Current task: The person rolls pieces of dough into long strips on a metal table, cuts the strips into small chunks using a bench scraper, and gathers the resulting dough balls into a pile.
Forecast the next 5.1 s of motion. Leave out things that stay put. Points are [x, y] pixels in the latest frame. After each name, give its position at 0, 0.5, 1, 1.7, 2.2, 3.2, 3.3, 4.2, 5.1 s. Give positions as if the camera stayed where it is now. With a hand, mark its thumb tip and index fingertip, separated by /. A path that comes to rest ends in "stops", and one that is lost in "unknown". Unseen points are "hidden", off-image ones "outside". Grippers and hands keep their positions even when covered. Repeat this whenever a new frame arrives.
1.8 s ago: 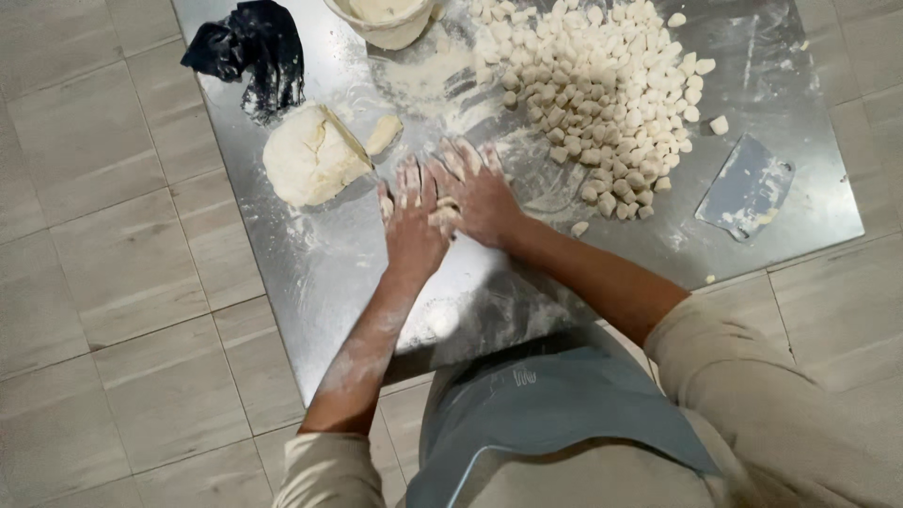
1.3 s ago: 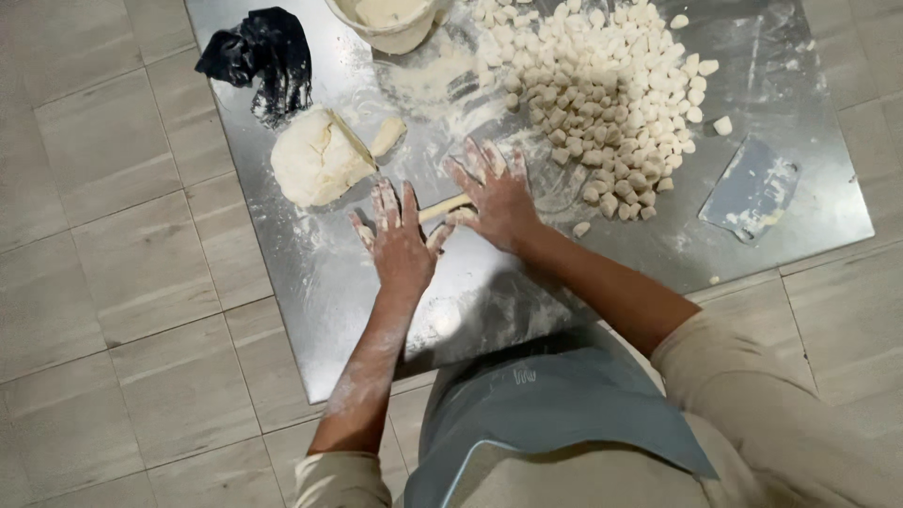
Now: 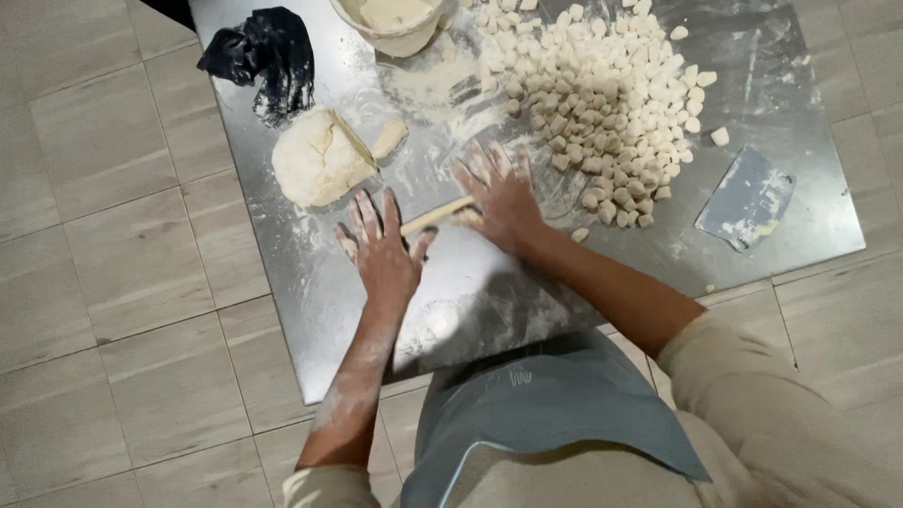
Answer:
grey-blue bench scraper: [745, 200] [745, 200] [760, 198] [494, 203] [463, 206] [419, 236] [408, 255] [349, 275] [737, 224]
long thin dough strip: [436, 214] [453, 253] [442, 218] [437, 224] [415, 237] [416, 243] [410, 246] [391, 258] hidden
left hand: [436, 245]/[390, 199] [501, 325]/[505, 262] [501, 218]/[495, 175] [503, 192]/[499, 180] [469, 213]/[471, 194] [398, 272]/[390, 265] [399, 273]/[390, 265] [397, 274]/[390, 261] [372, 251]/[369, 237]
right hand: [455, 232]/[450, 170] [673, 174]/[722, 146] [718, 208]/[815, 179] [515, 197]/[518, 178] [500, 212]/[502, 192] [472, 238]/[481, 237] [465, 249]/[474, 244] [420, 257]/[428, 248] [807, 224]/[774, 209]

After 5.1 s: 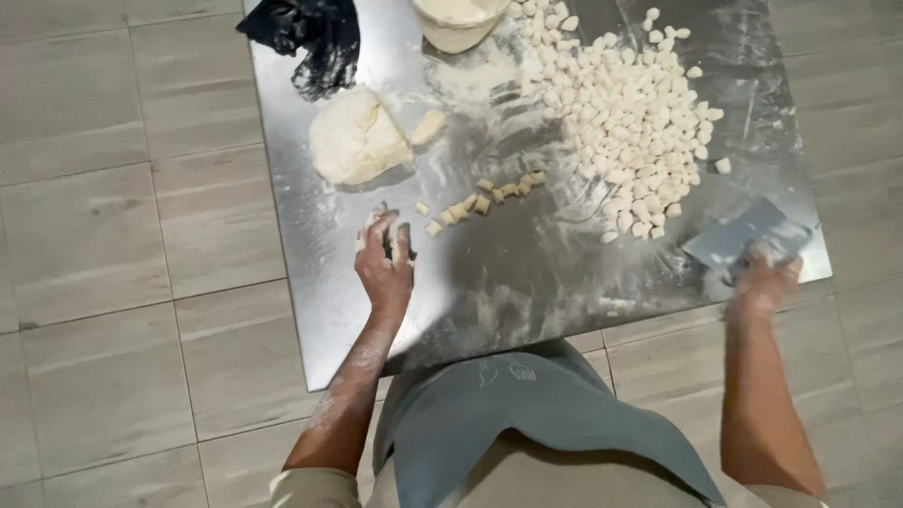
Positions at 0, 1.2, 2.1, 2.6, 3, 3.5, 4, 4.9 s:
grey-blue bench scraper: [748, 240] [781, 108] [752, 3] outside outside [749, 50] [703, 109] [759, 134]
pile of small dough chunks: [628, 120] [628, 120] [623, 95] [616, 104] [614, 94] [640, 86] [607, 109] [655, 55]
left hand: [402, 237]/[399, 224] [503, 137]/[505, 139] [607, 11]/[619, 33] [457, 74]/[482, 76] [527, 10]/[581, 22] [614, 1]/[609, 16] [530, 125]/[543, 136] [600, 93]/[599, 94]
right hand: [793, 250]/[763, 236] [783, 113]/[798, 121] [745, 30]/[757, 7] [703, 7]/[703, 6] [652, 49]/[651, 19] [750, 76]/[754, 61] [688, 138]/[693, 130] [775, 151]/[780, 143]

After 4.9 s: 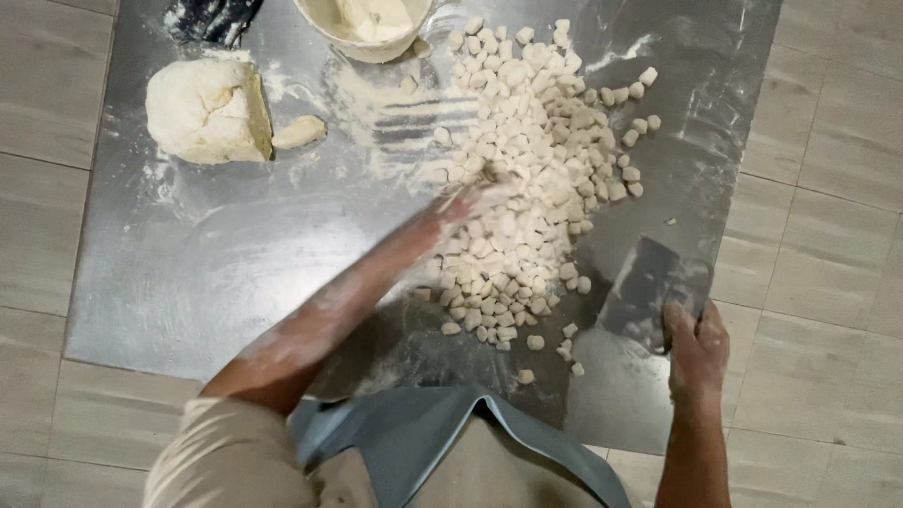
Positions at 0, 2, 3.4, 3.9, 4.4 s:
grey-blue bench scraper: [655, 294] [597, 389] [444, 364] stops
small oblong dough piece: [298, 133] hidden [287, 295] [289, 266] [291, 267]
pile of small dough chunks: [525, 183] [501, 217] stops
left hand: [440, 201]/[475, 190] [343, 387]/[340, 299] [260, 353]/[266, 308] [265, 298]/[281, 245] [199, 340]/[163, 271]
right hand: [668, 315]/[682, 307] [602, 414]/[615, 422] [264, 378]/[292, 297] [241, 304]/[279, 230] [234, 256]/[274, 197]

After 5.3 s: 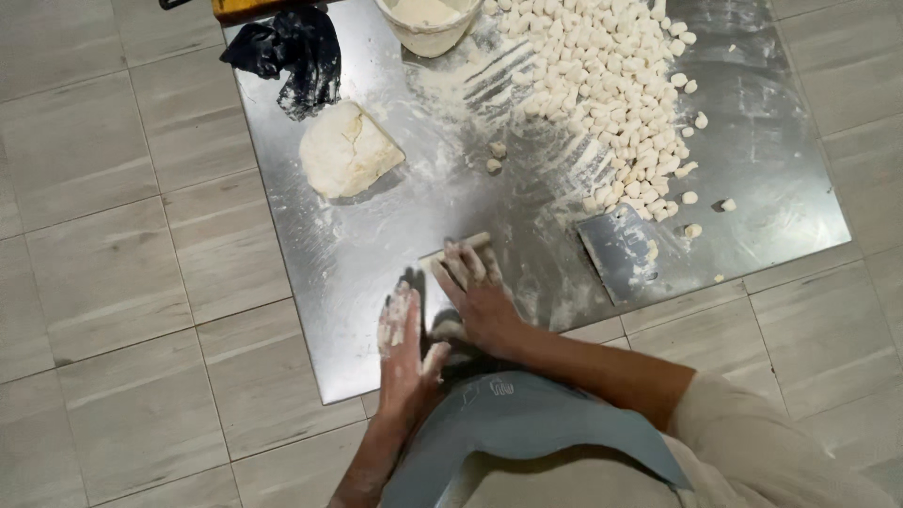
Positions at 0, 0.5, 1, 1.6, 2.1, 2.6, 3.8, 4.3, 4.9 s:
grey-blue bench scraper: [621, 254] [621, 254] [621, 254] [621, 254] [621, 254] [621, 254] [525, 207] [506, 212] [476, 224]
small oblong dough piece: [454, 250] [457, 241] [451, 254] [450, 218] [483, 259] [481, 238] [507, 214] [486, 224] [459, 238]
left hand: [456, 347]/[416, 296] [481, 290]/[448, 220] [467, 256]/[444, 206] [468, 259]/[430, 206] [493, 279]/[473, 232] [488, 310]/[462, 250] [510, 229]/[504, 224] [483, 244]/[478, 235] [453, 254]/[448, 246]
right hand: [432, 340]/[432, 271] [457, 285]/[449, 216] [427, 273]/[432, 210] [449, 248]/[447, 192] [468, 283]/[470, 219] [495, 282]/[497, 222] [540, 251]/[550, 218] [529, 256]/[527, 224] [505, 275]/[505, 247]

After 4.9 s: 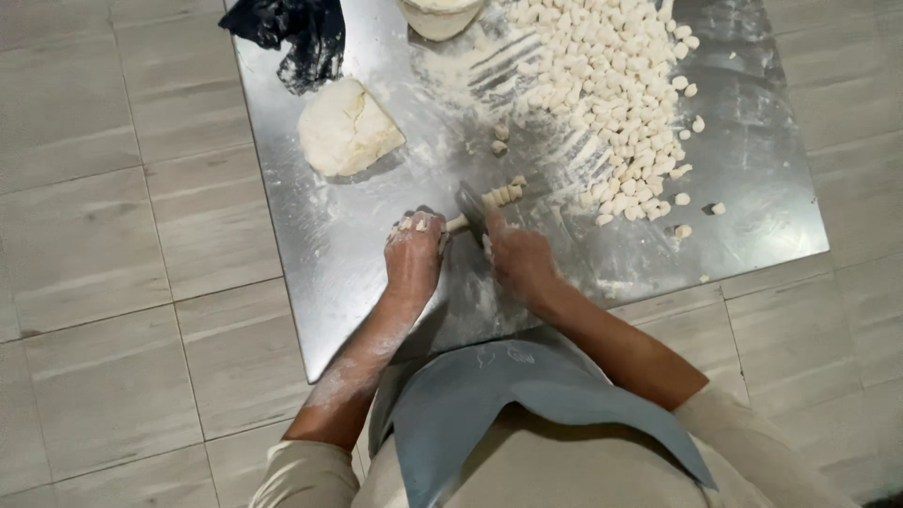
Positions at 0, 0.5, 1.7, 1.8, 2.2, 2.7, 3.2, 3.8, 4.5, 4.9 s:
grey-blue bench scraper: [473, 212] [451, 209] [656, 125] [564, 131] [393, 120] [384, 117] [570, 130] [472, 141] [666, 126] [743, 198]
large dough lump: [347, 128] [347, 128] [347, 128] [351, 121] [369, 155] [359, 165] [346, 168] stops
pile of small dough chunks: [610, 87] [610, 87] [604, 56] [608, 66] stops
short thick dough piece: hidden hidden hidden hidden hidden hidden [421, 109] [445, 134] [462, 112] [462, 112]
left hand: [448, 241]/[444, 232] [446, 234]/[441, 238] [461, 106]/[445, 71] [376, 72]/[340, 48] [380, 122]/[365, 130] [369, 127]/[355, 132] [456, 122]/[409, 99] [464, 152]/[437, 126] [437, 119]/[440, 81] [456, 106]/[477, 61]
right hand: [498, 264]/[500, 237] [470, 250]/[476, 244] [667, 149]/[708, 124] [573, 150]/[588, 119] [415, 161]/[413, 119] [396, 107]/[401, 96] [567, 150]/[592, 126] [478, 163]/[491, 158] [694, 160]/[728, 143] [757, 207]/[780, 217]

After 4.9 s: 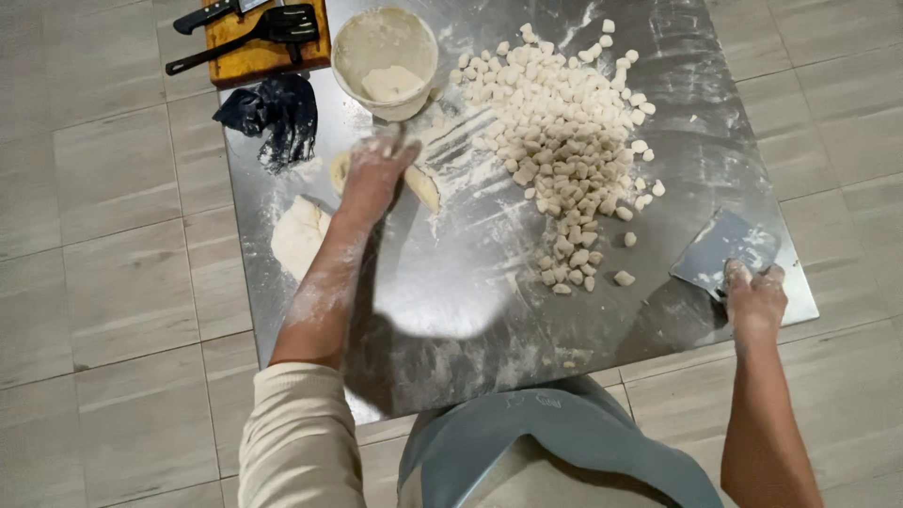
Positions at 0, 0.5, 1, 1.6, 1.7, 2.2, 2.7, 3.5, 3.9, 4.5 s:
short thick dough piece: [422, 185] [463, 208] [519, 184] [444, 248] [421, 256] [502, 232] [397, 292] [438, 292] [451, 292] [433, 265]
curved tapered dough strip: [341, 169] [341, 169] [402, 202] [338, 196] stops
left hand: [410, 180]/[426, 141] [467, 186]/[468, 194] [424, 204]/[418, 196] [444, 216]/[460, 213] [434, 221]/[439, 212] [380, 261]/[445, 224] [374, 239]/[427, 224] [297, 350]/[298, 321] [278, 375]/[268, 349] [328, 363]/[311, 331]
right hand: [734, 266]/[764, 275] [481, 220]/[483, 189] [546, 172]/[520, 166] [439, 266]/[436, 202] [427, 299]/[420, 240] [446, 258]/[452, 257] [398, 333]/[374, 276] [387, 254]/[394, 183] [432, 313]/[432, 262] [374, 269]/[386, 216]

